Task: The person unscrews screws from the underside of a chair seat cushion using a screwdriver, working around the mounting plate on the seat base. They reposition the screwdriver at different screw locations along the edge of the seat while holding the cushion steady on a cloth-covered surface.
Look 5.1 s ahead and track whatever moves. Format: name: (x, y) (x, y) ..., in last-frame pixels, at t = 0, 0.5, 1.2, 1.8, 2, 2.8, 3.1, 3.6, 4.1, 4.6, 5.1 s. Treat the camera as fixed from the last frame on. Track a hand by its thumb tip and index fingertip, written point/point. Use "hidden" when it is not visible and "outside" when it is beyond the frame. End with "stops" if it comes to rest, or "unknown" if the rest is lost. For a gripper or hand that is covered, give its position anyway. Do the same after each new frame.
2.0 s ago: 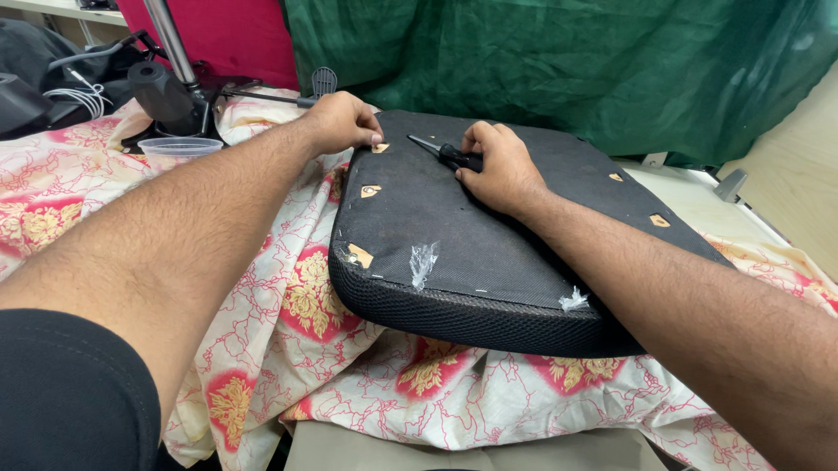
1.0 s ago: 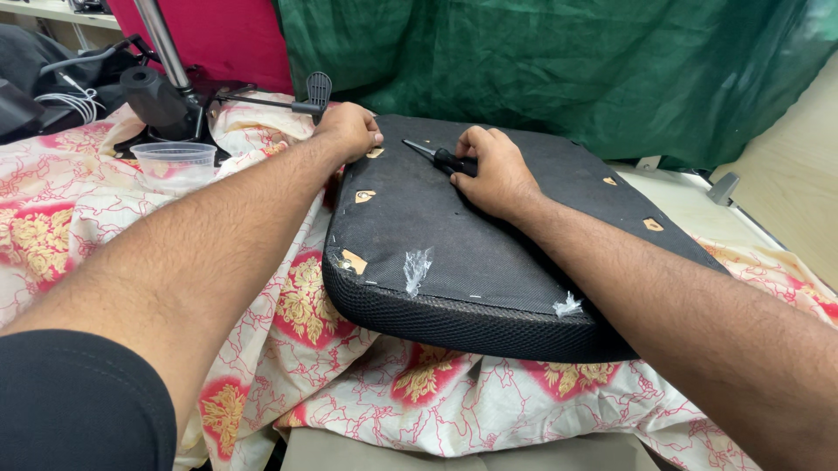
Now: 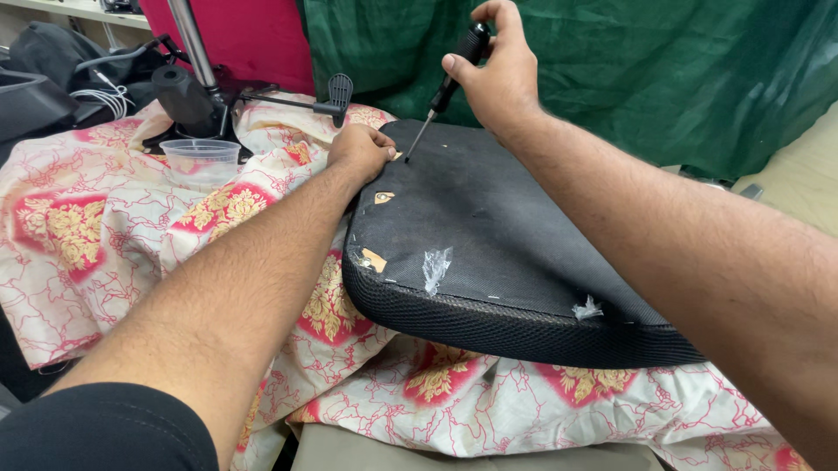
black-handled screwdriver: (444, 94) (415, 66) (408, 63) (400, 60) (397, 60) (405, 67) (409, 65) (408, 70) (395, 64) stops
right hand: (448, 60)/(475, 19) (414, 31)/outside (401, 25)/outside (393, 3)/outside (391, 1)/outside outside outside/(412, 1) outside outside outside/(395, 0) outside

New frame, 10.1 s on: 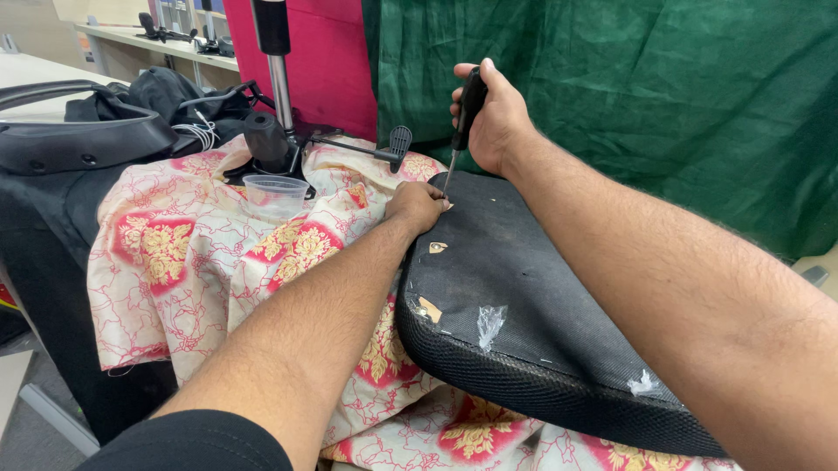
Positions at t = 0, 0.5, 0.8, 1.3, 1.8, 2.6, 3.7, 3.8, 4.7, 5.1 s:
right hand: (487, 59)/(462, 74) (488, 60)/(462, 76) (462, 68)/(469, 77) (471, 64)/(468, 79) (483, 65)/(478, 79) (476, 71)/(476, 79) (481, 71)/(479, 78) (488, 68)/(472, 78) (490, 62)/(470, 84) (468, 76)/(480, 82)

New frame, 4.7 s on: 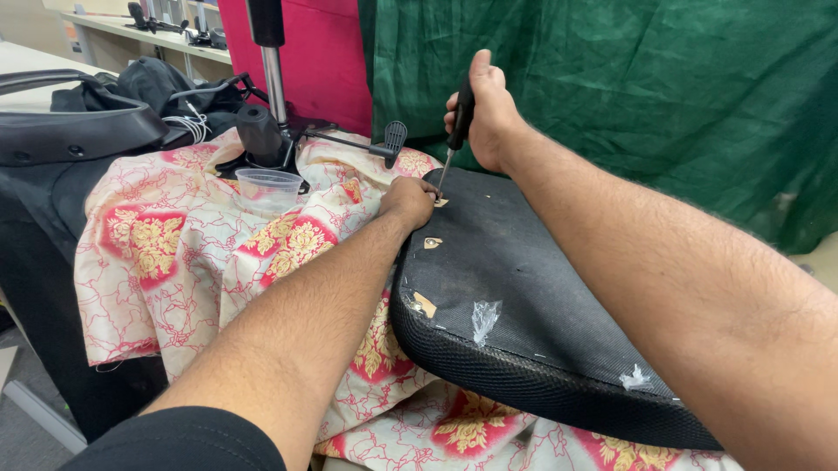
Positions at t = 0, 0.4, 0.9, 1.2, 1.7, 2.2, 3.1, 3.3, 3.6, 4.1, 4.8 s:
black-handled screwdriver: (458, 132) (462, 134) (457, 133) (455, 134) (460, 132) (455, 131) (453, 132) (454, 130) (486, 152) (549, 233) (545, 229)
left hand: (434, 195)/(438, 195) (435, 195)/(438, 195) (435, 196)/(438, 195) (434, 196)/(438, 194) (435, 193)/(438, 192) (432, 194)/(437, 193) (434, 196)/(439, 195) (433, 195)/(438, 194) (433, 196)/(438, 196) (432, 197)/(437, 197) (447, 279)/(432, 240)
right hand: (483, 57)/(463, 78) (462, 71)/(474, 77) (456, 72)/(468, 75) (470, 63)/(458, 66) (454, 101)/(462, 76) (445, 94)/(467, 86) (447, 102)/(453, 91) (441, 97)/(463, 90) (494, 120)/(517, 115) (565, 255)/(572, 229) (559, 254)/(560, 230)

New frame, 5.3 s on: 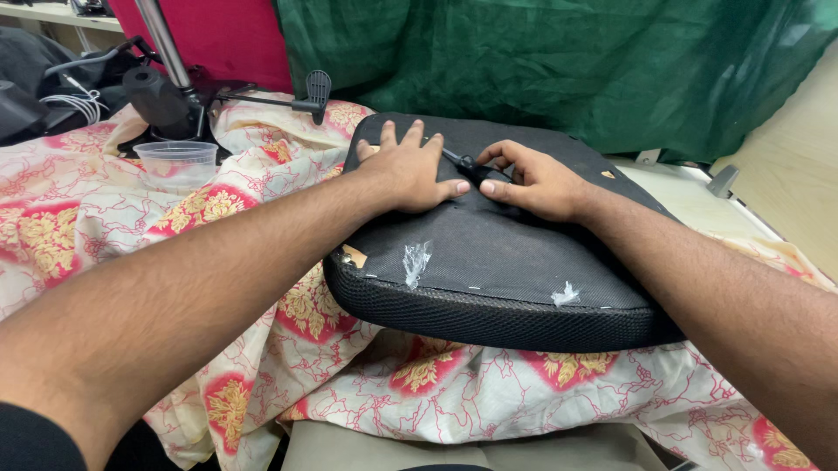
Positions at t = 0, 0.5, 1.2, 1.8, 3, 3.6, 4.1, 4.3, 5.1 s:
black-handled screwdriver: (469, 166) (478, 177) (476, 178) (477, 178) (525, 181) (539, 163) (519, 155) (530, 155) (564, 163)
small silver screw: hidden hidden hidden hidden hidden hidden (632, 149) (566, 183) (567, 182)
left hand: (464, 193)/(436, 137) (501, 188)/(491, 158) (503, 182)/(478, 148) (504, 185)/(479, 147) (551, 200)/(516, 180) (529, 168)/(557, 147) (529, 175)/(537, 171) (558, 193)/(538, 179) (556, 197)/(553, 189)
right hand: (488, 185)/(484, 160) (640, 182)/(637, 170) (509, 173)/(521, 138) (517, 178)/(530, 143) (622, 167)/(608, 148) (647, 202)/(645, 194) (628, 131)/(629, 125) (574, 165)/(578, 158) (573, 167)/(573, 149)

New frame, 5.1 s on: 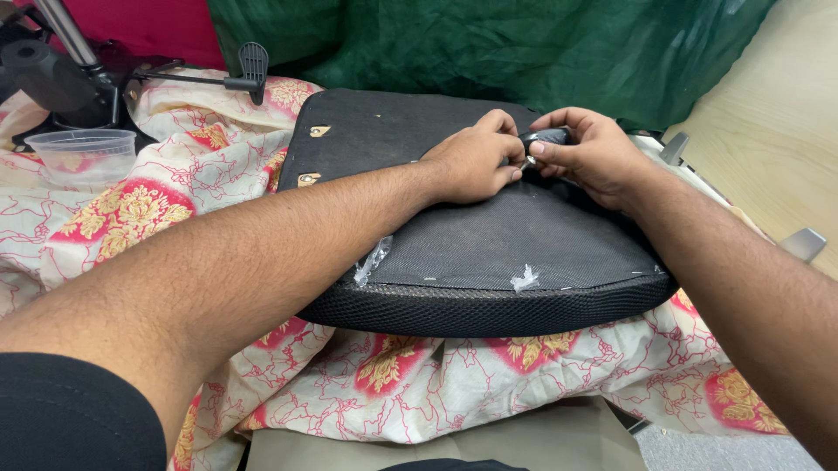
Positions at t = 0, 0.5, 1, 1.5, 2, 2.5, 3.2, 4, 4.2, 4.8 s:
black-handled screwdriver: (526, 140) (628, 91) (659, 78) (652, 75) (640, 73) (620, 54) (620, 45) (611, 45) stops
small silver screw: (530, 161) (534, 141) (571, 121) (573, 126) (576, 131) (573, 129) (572, 133) stops
left hand: (519, 177)/(516, 168) (522, 154)/(517, 149) (571, 130)/(570, 125) (571, 135)/(569, 134) (578, 139)/(563, 134) (574, 140)/(564, 138) (572, 146)/(566, 144) stops
right hand: (535, 144)/(535, 125) (654, 68)/(699, 32) (679, 52)/(722, 17) (673, 43)/(714, 15) (664, 37)/(702, 8) (637, 5)/(652, 0) (633, 8)/outside outside outside outside

